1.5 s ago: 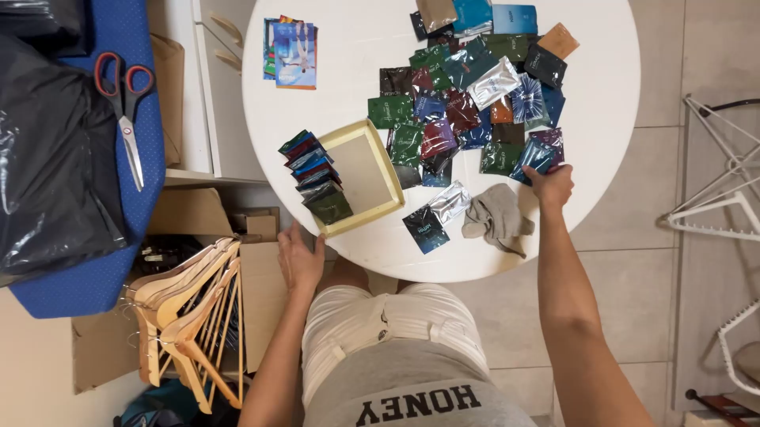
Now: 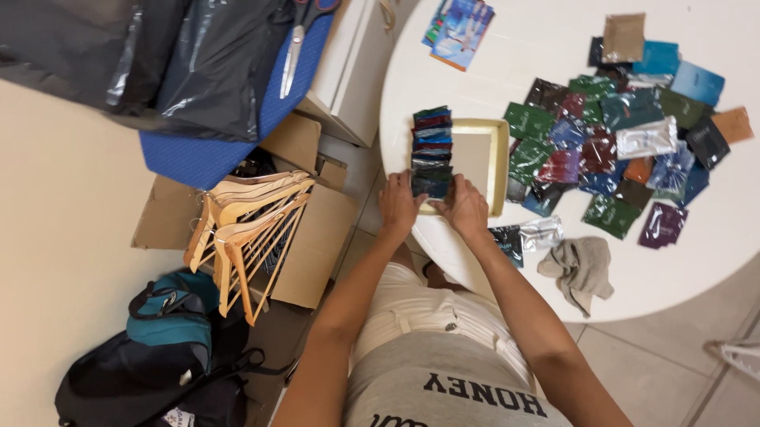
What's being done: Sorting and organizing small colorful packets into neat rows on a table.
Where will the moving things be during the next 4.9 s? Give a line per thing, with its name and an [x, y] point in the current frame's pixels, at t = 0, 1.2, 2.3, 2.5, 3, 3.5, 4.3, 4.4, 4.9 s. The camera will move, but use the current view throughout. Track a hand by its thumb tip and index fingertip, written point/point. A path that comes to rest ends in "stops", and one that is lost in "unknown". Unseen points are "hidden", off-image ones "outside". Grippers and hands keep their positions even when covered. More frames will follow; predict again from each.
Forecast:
purple packet: [661, 225] [468, 190] [431, 190] [430, 190] [428, 189] [428, 189] [428, 189] hidden hidden
green packet: [610, 215] [610, 215] [610, 215] [610, 215] [618, 210] [557, 199] [436, 199] [431, 195] [432, 186]
left hand: [426, 197]/[408, 172] [411, 192]/[389, 172] [424, 199]/[409, 180] [424, 196]/[411, 179] [414, 200]/[401, 178] [427, 202]/[418, 181] [425, 210]/[408, 181] [427, 209]/[408, 180] [429, 198]/[411, 172]
right hand: [434, 206]/[451, 185] [470, 201]/[476, 191] [431, 202]/[449, 170] [429, 207]/[454, 170] [612, 206]/[653, 219] [548, 207]/[559, 196] [442, 208]/[450, 200] [440, 206]/[450, 199] [437, 207]/[457, 179]

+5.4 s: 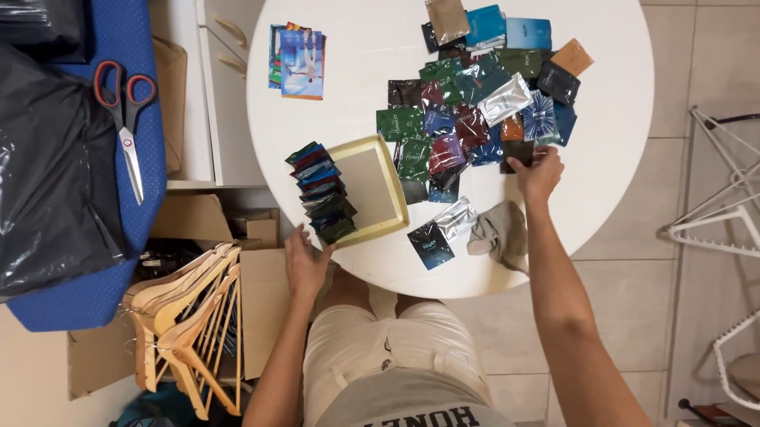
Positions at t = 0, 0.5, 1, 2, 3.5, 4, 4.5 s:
dark olive-brown packet: [518, 155] [415, 206] [339, 233] [338, 239] [336, 232] stops
green packet: [399, 123] [399, 123] [399, 123] [399, 123] [393, 122] [415, 95] [349, 140]
left hand: [333, 247]/[302, 226] [318, 249]/[301, 234] [332, 247]/[307, 228] [338, 244]/[313, 223] [262, 183]/[275, 166] [255, 190]/[263, 174] [272, 223]/[264, 209]
right hand: [509, 160]/[539, 150] [418, 215]/[427, 210] [345, 239]/[358, 230] [344, 251]/[352, 205] [397, 114]/[399, 101] [419, 100]/[429, 88] [353, 147]/[345, 132]

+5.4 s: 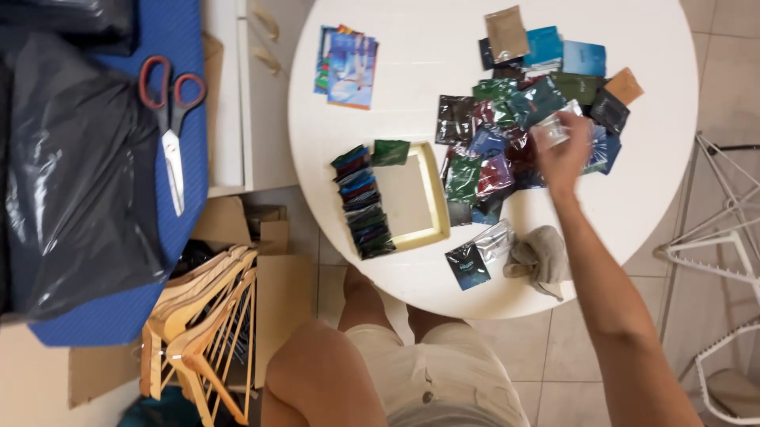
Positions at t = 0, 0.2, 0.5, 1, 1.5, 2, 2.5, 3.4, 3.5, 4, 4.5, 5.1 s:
green packet: [389, 152] [389, 152] [389, 152] [389, 152] [399, 153] [401, 146] [405, 148] [391, 155] stops
black packet: [608, 111] [608, 111] [603, 105] [514, 140] [402, 168] [402, 155] [406, 154] [395, 165] [395, 165] [395, 165] [395, 165] hidden
blue starburst packet: [597, 147] [597, 147] [597, 147] [597, 147] [597, 147] [597, 147] [597, 147] [597, 147] [597, 147] [589, 159] [421, 186] [393, 171]
left hand: [390, 295]/[392, 305] [431, 255]/[431, 260] [475, 203]/[475, 204] [404, 132]/[411, 125] [389, 140]/[389, 145] [382, 141]/[388, 142] [385, 154]/[397, 141] [403, 188]/[401, 142] [411, 227]/[408, 185] [435, 308]/[432, 282] [374, 324]/[366, 298] [358, 321]/[350, 297]
right hand: [536, 126]/[557, 114] [623, 117]/[632, 96] [606, 119]/[614, 94] [519, 150]/[536, 158] [409, 176]/[419, 174] [398, 160]/[406, 156] [409, 157]/[412, 153] [581, 162]/[606, 161] [606, 164]/[629, 164] [596, 165]/[608, 165] [434, 183]/[436, 179] [404, 172]/[408, 169]

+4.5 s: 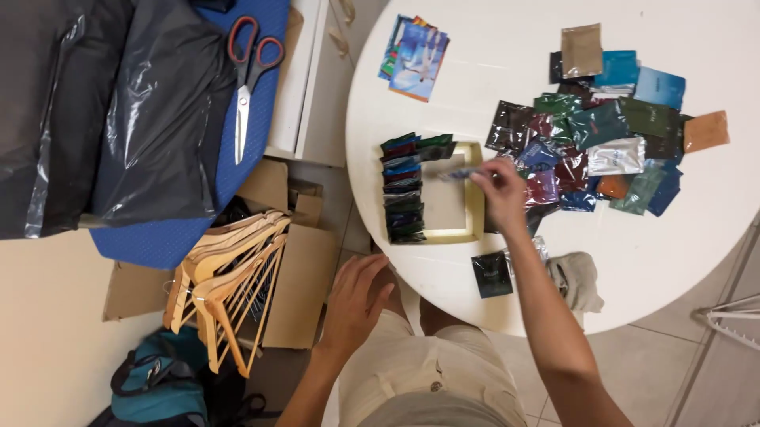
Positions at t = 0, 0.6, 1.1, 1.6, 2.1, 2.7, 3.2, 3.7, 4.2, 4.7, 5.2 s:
blue starburst packet: [460, 174] [436, 155] [439, 156] [439, 156] [439, 156] hidden hidden hidden hidden hidden hidden
gray-green packet: [638, 190] [638, 190] [638, 190] [634, 187] [463, 169] [440, 162] [437, 161] [437, 161] [437, 161] hidden hidden
glossy teal-blue packet: hidden hidden hidden [664, 182] [664, 182] [664, 182] [660, 183] [661, 171] [599, 191] [441, 176] [439, 164]
left hand: [389, 285]/[387, 259] [375, 279]/[372, 256] [395, 277]/[393, 252] [426, 290]/[427, 264] [410, 289]/[408, 264] [386, 289]/[384, 265] [407, 299]/[407, 274] [426, 300]/[428, 277] [434, 302]/[435, 279] [397, 301]/[395, 276] [395, 295]/[394, 272]
right hand: [473, 174]/[476, 170] [446, 160]/[451, 157] [535, 170]/[552, 166] [628, 188]/[650, 196] [479, 175]/[483, 170] [447, 170]/[467, 157] [673, 194]/[684, 200] [643, 173]/[686, 183] [593, 202]/[603, 210] [446, 182]/[446, 176] [437, 181]/[457, 170]

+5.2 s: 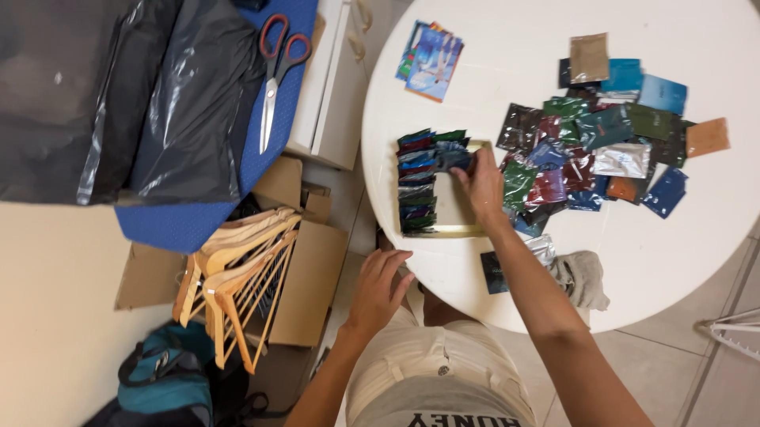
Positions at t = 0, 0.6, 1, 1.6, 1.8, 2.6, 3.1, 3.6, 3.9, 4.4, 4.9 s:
red and purple packet: [546, 186] [546, 186] [547, 187] [585, 230] [581, 242] [454, 169] [450, 164] [450, 164] [450, 164] [450, 164] hidden
dark brown packet: [519, 128] [519, 128] [519, 128] [519, 128] [519, 128] [519, 128] [519, 128] [516, 129] [521, 152] [475, 228] [449, 171]
left hand: [411, 275]/[411, 253] [429, 275]/[431, 256] [449, 275]/[453, 256] [584, 250]/[577, 217] [589, 255]/[584, 236] [403, 238]/[393, 216] [397, 238]/[385, 218] [394, 248]/[385, 229] [456, 235]/[449, 210] [462, 231]/[456, 218] [410, 245]/[408, 235]
right hand: [451, 173]/[471, 162] [568, 190]/[577, 189] [558, 190]/[565, 194] [592, 255]/[602, 247] [595, 267]/[622, 249] [456, 173]/[460, 167] [497, 146]/[515, 141] [506, 136]/[536, 132] [528, 159]/[539, 147] [496, 230]/[500, 215] [459, 170]/[463, 165]

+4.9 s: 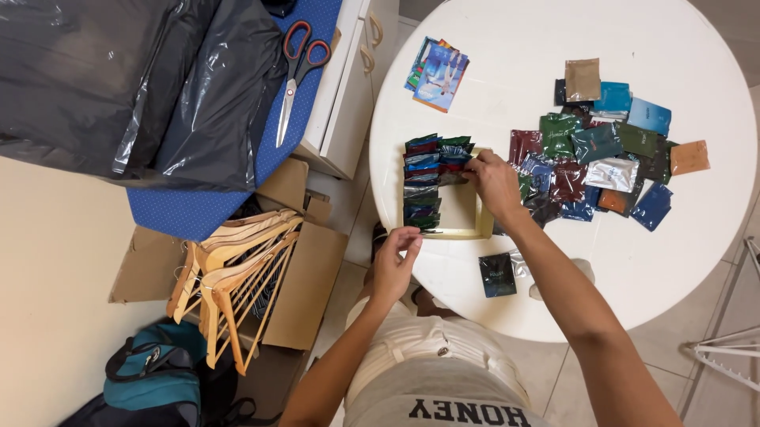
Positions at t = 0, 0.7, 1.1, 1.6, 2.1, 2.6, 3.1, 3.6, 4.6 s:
green packet: [515, 190] [515, 190] [513, 189] [476, 180] [462, 181] [462, 183] [462, 183] [462, 183] hidden
dark gray packet: hidden [511, 219] [511, 219] [511, 219] [511, 219] [511, 219] [531, 192] [461, 190] [466, 190]
left hand: [421, 241]/[418, 232] [417, 235]/[419, 229] [433, 240]/[434, 235] [430, 236]/[431, 231] [423, 233]/[427, 229] [417, 228]/[422, 225] stops
right hand: [465, 176]/[470, 172] [542, 181]/[550, 176] [507, 201]/[521, 204] [480, 193]/[484, 188] [468, 189]/[478, 187] [529, 210]/[534, 213] [528, 200]/[537, 201] [465, 198]/[470, 194] [504, 191]/[525, 196]

